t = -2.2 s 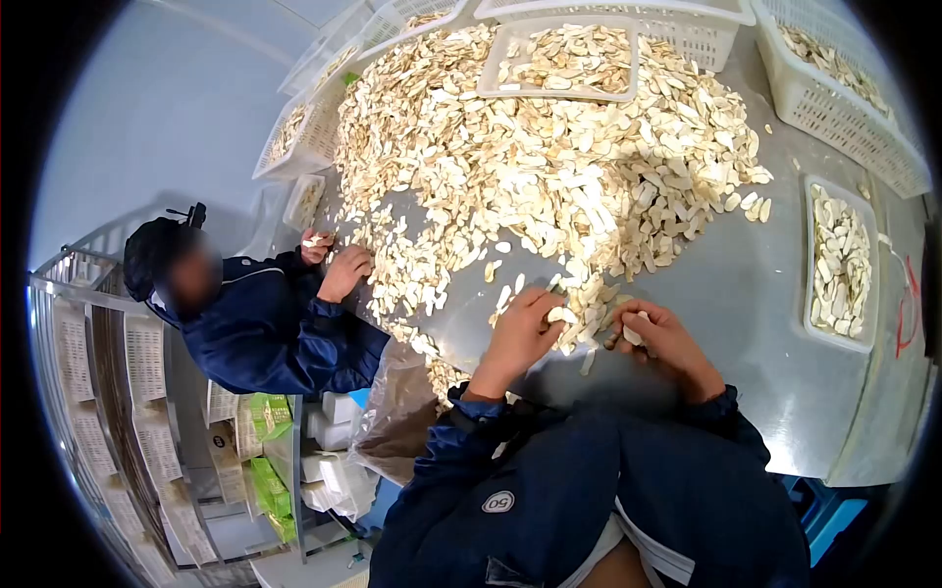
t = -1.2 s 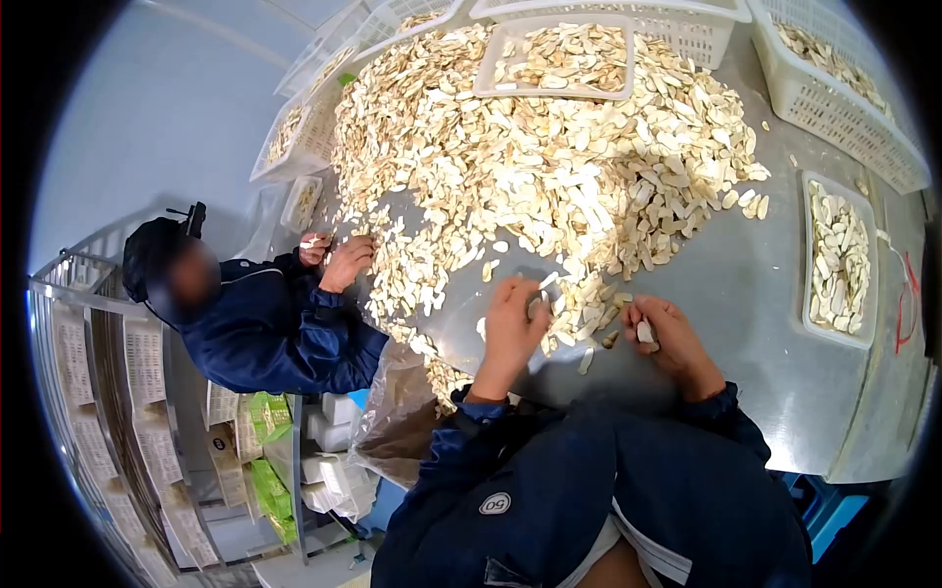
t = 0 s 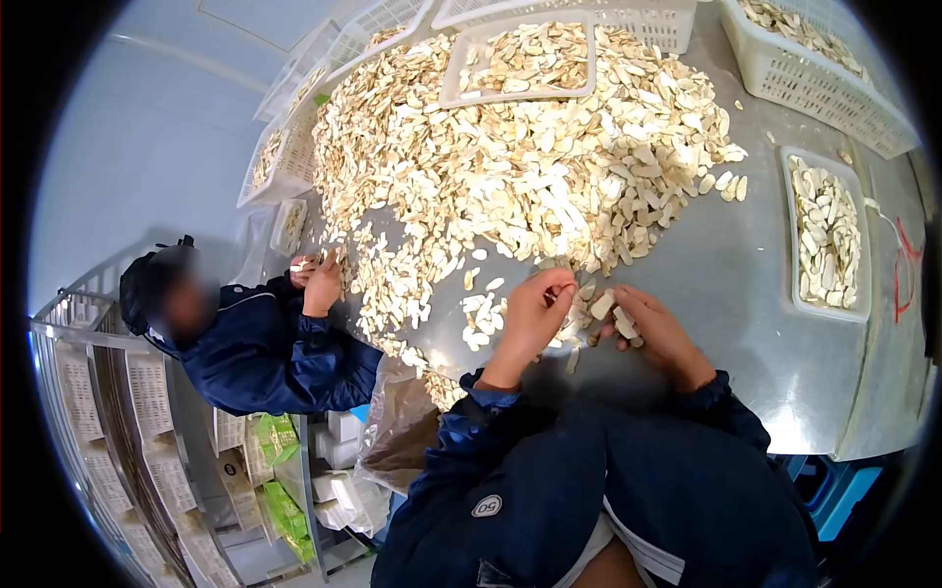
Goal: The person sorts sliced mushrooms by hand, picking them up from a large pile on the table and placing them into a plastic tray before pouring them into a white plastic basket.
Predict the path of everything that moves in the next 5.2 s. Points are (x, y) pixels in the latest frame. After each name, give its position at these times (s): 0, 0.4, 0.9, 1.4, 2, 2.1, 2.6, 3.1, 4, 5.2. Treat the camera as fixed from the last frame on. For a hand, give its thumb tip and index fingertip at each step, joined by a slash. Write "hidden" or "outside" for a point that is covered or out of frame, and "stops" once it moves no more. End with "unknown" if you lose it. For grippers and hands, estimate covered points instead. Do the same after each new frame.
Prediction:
left hand: (573, 293)/(572, 281) (580, 290)/(580, 280) (573, 325)/(571, 312) (553, 325)/(553, 317) (567, 324)/(563, 310) (559, 320)/(556, 311) (560, 308)/(553, 286) (560, 309)/(558, 292) (552, 308)/(550, 291) (556, 325)/(557, 304)
right hand: (619, 292)/(604, 302) (625, 286)/(609, 295) (617, 295)/(606, 302) (616, 299)/(608, 301) (617, 299)/(607, 300) (617, 300)/(607, 302) (610, 305)/(599, 309) (628, 285)/(614, 292) (610, 309)/(600, 307) (612, 302)/(601, 303)

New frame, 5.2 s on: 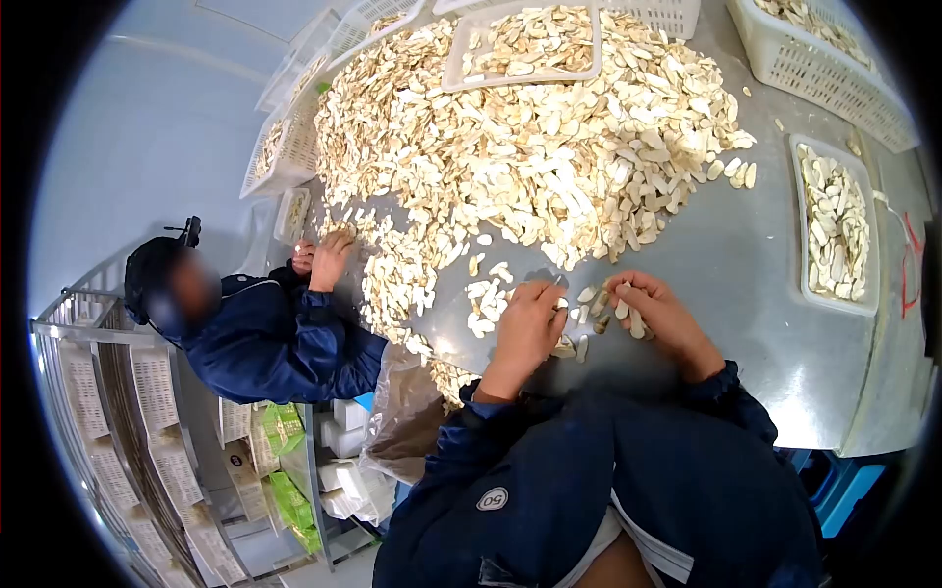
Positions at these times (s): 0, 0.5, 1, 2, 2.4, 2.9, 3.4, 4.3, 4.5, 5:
small pale mushroom slice: hidden hidden hidden hidden hidden (550, 349) (549, 334) (593, 313) (594, 312) hidden
left hand: (562, 311)/(563, 291) (544, 287)/(543, 279) (502, 306)/(498, 298) (578, 380)/(575, 370) (549, 330)/(541, 319) (540, 328)/(538, 313) (559, 350)/(553, 322) (574, 307)/(590, 300) (554, 310)/(561, 301) (561, 328)/(559, 314)
right hand: (619, 288)/(608, 289) (619, 287)/(608, 288) (619, 287)/(607, 289) (619, 287)/(608, 288) (618, 288)/(606, 288) (621, 287)/(608, 288) (619, 288)/(609, 288) (602, 318)/(602, 313) (607, 312)/(608, 315) (610, 304)/(603, 302)

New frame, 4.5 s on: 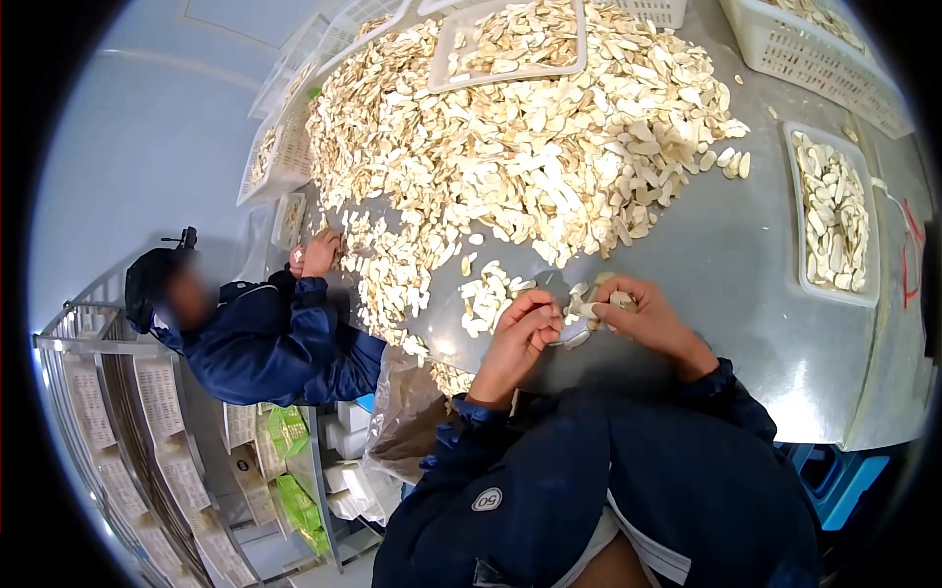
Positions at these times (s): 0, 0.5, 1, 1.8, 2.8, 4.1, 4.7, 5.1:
handful of pale mushroom slices: (621, 301) (621, 301) (643, 289) (649, 283) (646, 285) (624, 311) (611, 321) (635, 291)
left hand: (544, 309)/(552, 300) (553, 327)/(551, 313) (544, 323)/(538, 309) (483, 288)/(474, 278) (514, 290)/(501, 269) (564, 294)/(564, 294) (558, 288)/(557, 281) (575, 284)/(576, 269)
right hand: (597, 310)/(599, 312) (600, 302)/(594, 299) (632, 264)/(626, 264) (645, 252)/(641, 253) (642, 255)/(636, 257) (614, 280)/(598, 285) (602, 330)/(587, 301) (614, 290)/(607, 271)

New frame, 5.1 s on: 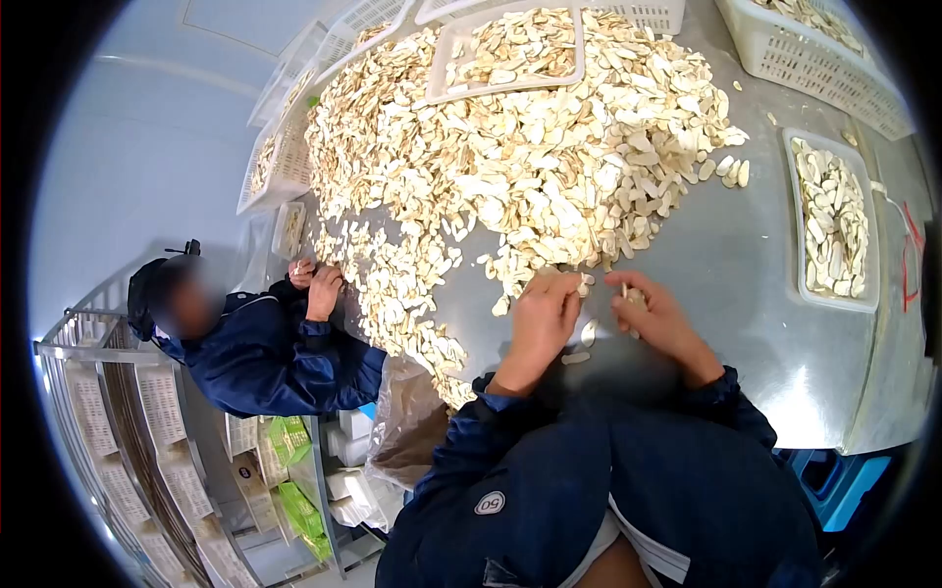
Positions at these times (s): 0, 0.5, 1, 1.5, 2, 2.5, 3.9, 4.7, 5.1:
left hand: (575, 296)/(576, 282) (572, 296)/(579, 283) (583, 310)/(591, 297) (596, 303)/(601, 293) (599, 311)/(603, 288) (603, 305)/(600, 291) (603, 313)/(602, 291) stops
right hand: (614, 303)/(607, 284) (618, 298)/(608, 283) (616, 298)/(608, 284) (611, 305)/(610, 304) stops

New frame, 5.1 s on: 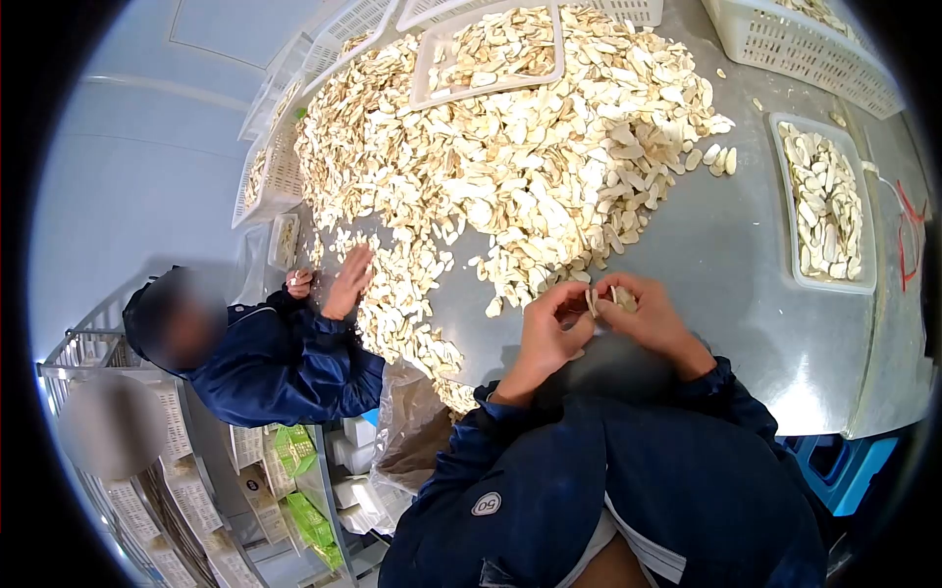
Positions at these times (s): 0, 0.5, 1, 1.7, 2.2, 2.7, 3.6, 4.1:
handful of pale mushroom slices: (623, 300) (623, 309) (823, 200) hidden hidden hidden hidden hidden
white oval mushroom slice: (590, 300) (580, 303) (488, 330) (487, 308) (496, 308) (479, 320) (468, 330) (459, 339)
long white mushroom slice: hidden hidden hidden (743, 191) (735, 200) (730, 206) (769, 173) hidden
left hand: (591, 314)/(591, 290) (573, 311)/(583, 284) (486, 338)/(483, 316) (487, 314)/(478, 303) (495, 311)/(495, 297) (476, 321)/(480, 316) (473, 323)/(470, 316) (470, 326)/(467, 315)
right hand: (600, 303)/(598, 296) (605, 294)/(597, 296) (816, 197)/(822, 186) (580, 319)/(573, 316) (756, 197)/(755, 170) (738, 212)/(740, 202) (767, 192)/(761, 186) (760, 196)/(766, 199)

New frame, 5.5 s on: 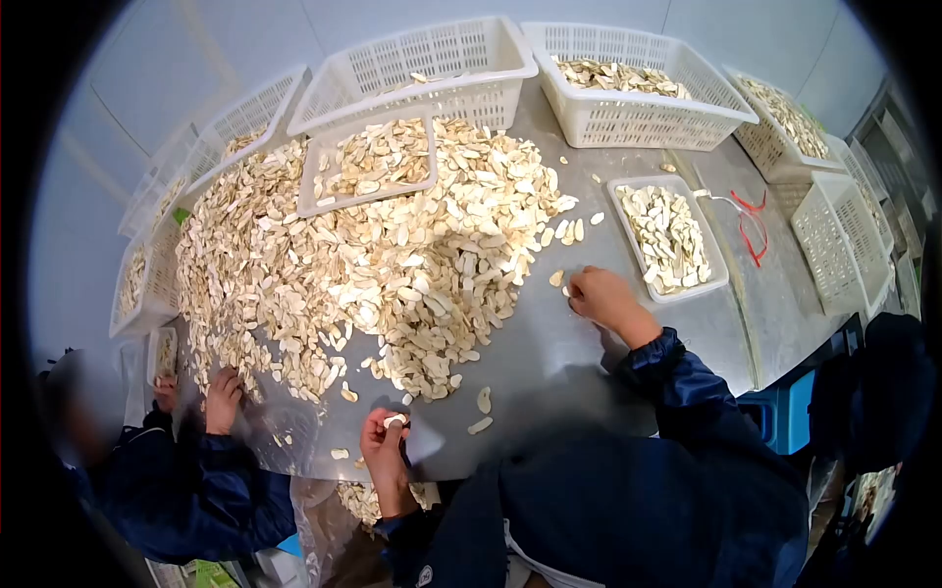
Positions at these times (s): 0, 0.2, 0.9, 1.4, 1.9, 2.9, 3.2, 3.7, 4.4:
white oval mushroom slice: (395, 420) (393, 419) (391, 420) (391, 424) (386, 424) (391, 424) (392, 425) (427, 411) (464, 400)
narrow pale mushroom slice: hidden hidden hidden hidden (560, 292) (557, 297) (546, 333) stops
left hand: (394, 420)/(385, 410) (394, 419)/(387, 413) (390, 416)/(384, 409) (387, 417)/(383, 412) (392, 419)/(388, 414) (398, 418)/(395, 426) (401, 419)/(395, 426) (435, 419)/(441, 406) (465, 406)/(462, 399)
right hand: (577, 297)/(578, 291) (574, 297)/(574, 289) (647, 216)/(635, 217) (594, 239)/(594, 238) (583, 266)/(584, 260) (562, 296)/(567, 293) (591, 316)/(589, 315) (643, 403)/(643, 397) (644, 386)/(639, 380)

